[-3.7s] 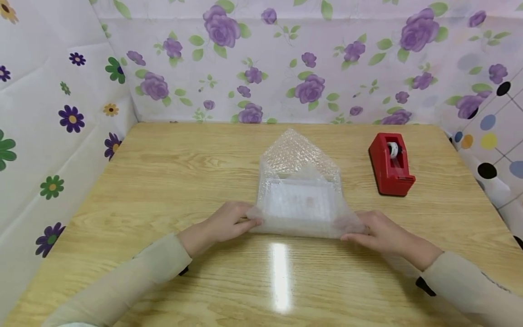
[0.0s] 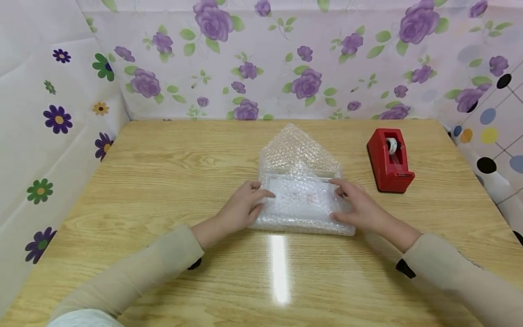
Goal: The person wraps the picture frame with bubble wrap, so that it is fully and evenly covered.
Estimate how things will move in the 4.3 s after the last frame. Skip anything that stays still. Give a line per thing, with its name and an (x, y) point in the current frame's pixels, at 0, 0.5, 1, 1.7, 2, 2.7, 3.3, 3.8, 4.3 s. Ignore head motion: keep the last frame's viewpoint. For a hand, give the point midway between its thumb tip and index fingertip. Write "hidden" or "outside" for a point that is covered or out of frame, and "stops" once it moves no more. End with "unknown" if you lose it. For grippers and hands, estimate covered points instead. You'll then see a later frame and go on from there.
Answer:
left hand: (264, 199) (266, 206) (278, 208) (301, 222) (300, 222) (296, 222) stops
right hand: (325, 199) (322, 204) (321, 198) (319, 191) (310, 153) (293, 137) (289, 134) (292, 139) (292, 162)

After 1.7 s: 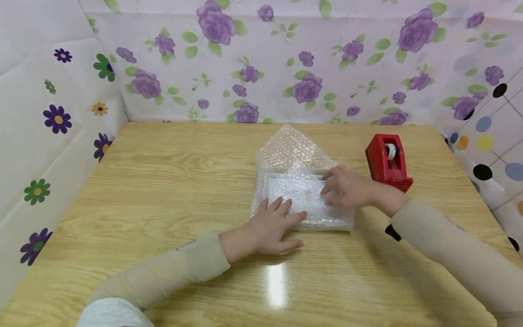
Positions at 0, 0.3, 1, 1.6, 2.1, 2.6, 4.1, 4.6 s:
clear bubble wrap sheet: (299, 183) (301, 184) (300, 185) (300, 185) (302, 187) (302, 195) stops
right hand: (318, 195) (310, 157) (293, 141) (289, 137) (292, 143) (293, 165) (292, 187) (293, 189)

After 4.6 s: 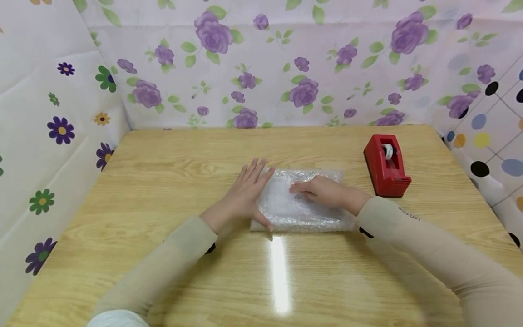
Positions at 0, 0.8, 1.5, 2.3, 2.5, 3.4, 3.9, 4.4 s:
left hand: (270, 197) (273, 205) (280, 207) stops
right hand: (292, 191) (292, 209) (293, 204) (308, 206) (327, 192) (391, 169) stops

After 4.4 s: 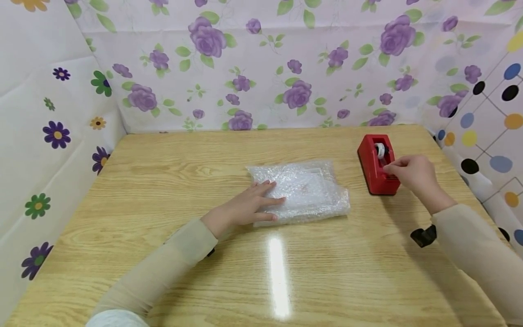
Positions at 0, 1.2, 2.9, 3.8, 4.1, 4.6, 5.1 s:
strip of clear tape: (383, 163) hidden (398, 182) (390, 177) stops

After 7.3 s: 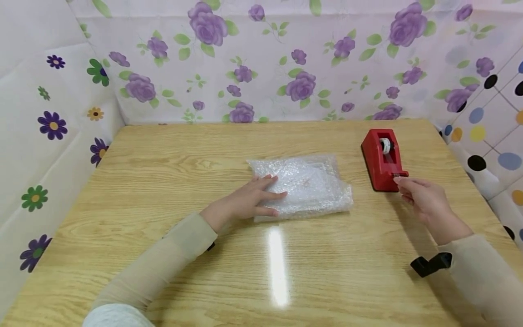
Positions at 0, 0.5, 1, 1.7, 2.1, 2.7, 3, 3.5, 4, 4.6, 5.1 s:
strip of clear tape: (396, 178) (395, 178) (392, 184) (373, 185) (336, 187) (300, 187) (291, 185) (292, 186) (291, 189) (292, 189) (294, 182)
right hand: (387, 176) (385, 175) (384, 181) (366, 187) (331, 189) (298, 188) (289, 184) (288, 186) (289, 188) (288, 189) (291, 177)

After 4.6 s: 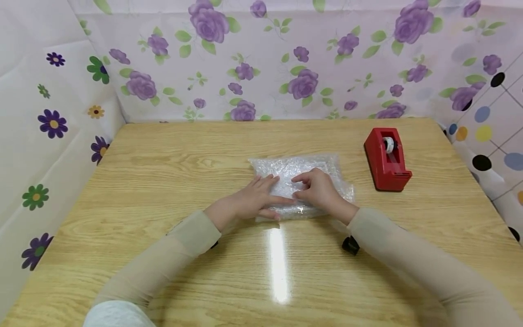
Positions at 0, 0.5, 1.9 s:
right hand: (290, 188) (292, 176) unknown

